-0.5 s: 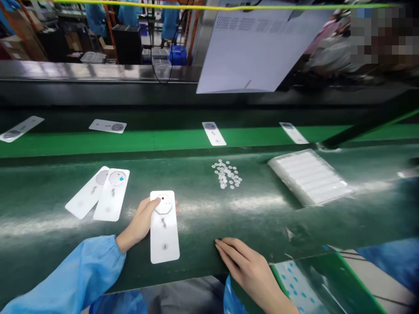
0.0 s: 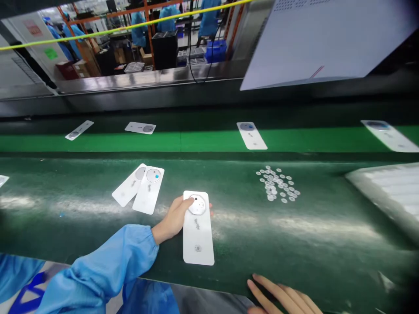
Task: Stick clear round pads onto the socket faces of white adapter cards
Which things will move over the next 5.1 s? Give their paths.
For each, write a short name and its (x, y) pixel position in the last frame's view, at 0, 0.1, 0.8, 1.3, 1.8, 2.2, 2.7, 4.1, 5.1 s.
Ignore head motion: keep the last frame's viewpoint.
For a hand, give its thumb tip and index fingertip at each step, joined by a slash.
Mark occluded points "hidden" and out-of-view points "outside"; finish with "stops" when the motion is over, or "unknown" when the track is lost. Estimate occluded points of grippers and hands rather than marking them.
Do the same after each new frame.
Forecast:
white card with grey round socket: (198, 228) (198, 227) (197, 229) (197, 229) (197, 229) (197, 229) (196, 221) (205, 130) (205, 130)
white card with grey round socket: (251, 135) (251, 135) (251, 135) (251, 135) (251, 135) (251, 135) (251, 135) (184, 199) (185, 210)
left hand: (199, 198)/(206, 201) (199, 198)/(204, 194) (213, 220)/(214, 211) (212, 219)/(217, 215) (212, 221)/(211, 198) (207, 217)/(190, 180) (206, 204)/(203, 192) (192, 186)/(197, 189) (186, 188)/(187, 198)

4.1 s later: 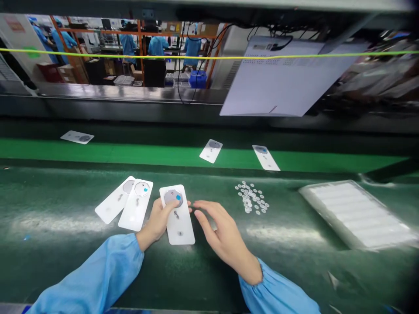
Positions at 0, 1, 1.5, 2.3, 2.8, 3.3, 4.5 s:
white card with grey round socket: (177, 215) (176, 226) (178, 224) (177, 224) (178, 222) (184, 235) (184, 235)
left hand: (182, 201)/(186, 204) (176, 202)/(177, 213) (178, 200)/(184, 204) (178, 199)/(184, 205) (178, 198)/(183, 200) (194, 224)/(197, 220) (202, 236)/(196, 225)
right hand: (196, 216)/(190, 212) (186, 205)/(182, 210) outside (255, 251)/(246, 245) outside/(233, 312) (213, 235)/(207, 237) (198, 226)/(198, 236)

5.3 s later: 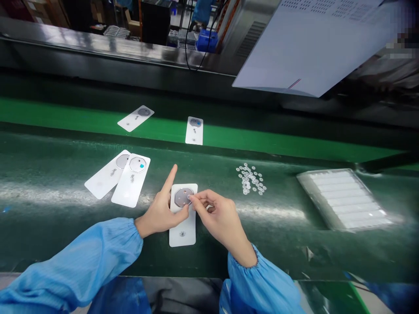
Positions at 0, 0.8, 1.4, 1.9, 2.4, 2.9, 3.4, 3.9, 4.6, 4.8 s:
white card with grey round socket: (183, 215) (179, 204) (192, 114) stops
white card with grey round socket: (194, 130) (194, 130) (194, 130) (187, 99) (195, 212) stops
left hand: (190, 208)/(172, 167) (186, 187)/(174, 168) (182, 146)/(174, 125) (196, 113)/(192, 116) (207, 192)/(197, 177) (206, 193)/(202, 187) (195, 188)/(200, 184) (196, 185)/(194, 178) (197, 185)/(192, 174) (196, 186)/(183, 166)
right hand: (190, 198)/(192, 205) (189, 207)/(185, 210) (203, 175)/(204, 184) (228, 174)/(211, 176) (196, 211)/(192, 221) (208, 201)/(194, 190) (211, 190)/(204, 195) (347, 285)/(346, 290) (248, 179)/(248, 185) (250, 182)/(243, 183)

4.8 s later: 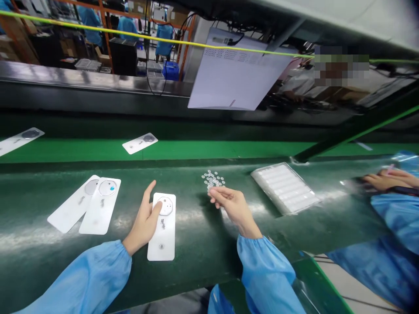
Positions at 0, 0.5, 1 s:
small clear round pad: (210, 190) (179, 212) hidden
left hand: (163, 201)/(153, 184) (175, 213)/(176, 208) (171, 206)/(172, 204)
right hand: (210, 189)/(209, 191) (183, 211)/(182, 212) (311, 256)/(305, 269)

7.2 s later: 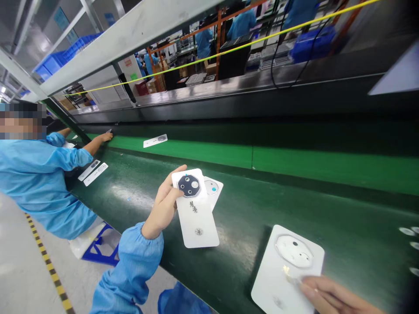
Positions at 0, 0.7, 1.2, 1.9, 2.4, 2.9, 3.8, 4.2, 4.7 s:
white card with black round socket: (195, 208) (196, 207) (195, 206) (241, 245) (251, 263) stops
left hand: (183, 191)/(184, 168) (187, 189)/(185, 167) (190, 186)/(189, 170) (242, 222)/(238, 203) (249, 231)/(258, 220) (243, 227)/(253, 225) (240, 228)/(247, 229) (243, 228)/(248, 222) (242, 225)/(244, 226)

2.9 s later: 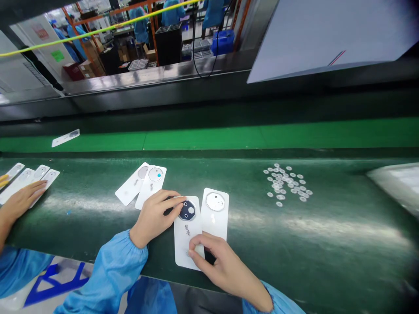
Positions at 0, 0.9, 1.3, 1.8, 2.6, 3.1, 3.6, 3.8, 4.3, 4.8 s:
white card with black round socket: (189, 233) (189, 232) (188, 231) (188, 232) (189, 231) (189, 247) (191, 250) (192, 251) (198, 252) (197, 249)
left hand: (180, 205)/(187, 200) (178, 207)/(183, 206) (180, 205)/(183, 199) (179, 203)/(181, 204) (172, 203)/(178, 206) (184, 211)/(187, 217) (186, 213)/(189, 219) (184, 213)/(187, 220) (183, 217)/(189, 223) (190, 221)/(191, 217)
right hand: (190, 251)/(191, 257) (190, 249)/(190, 256) (190, 250)/(190, 256) (190, 250)/(190, 257) (186, 245)/(186, 252) (200, 217)/(201, 226) (200, 210)/(199, 216) (199, 210)/(198, 219) (198, 209)/(197, 217) (205, 216)/(197, 216)

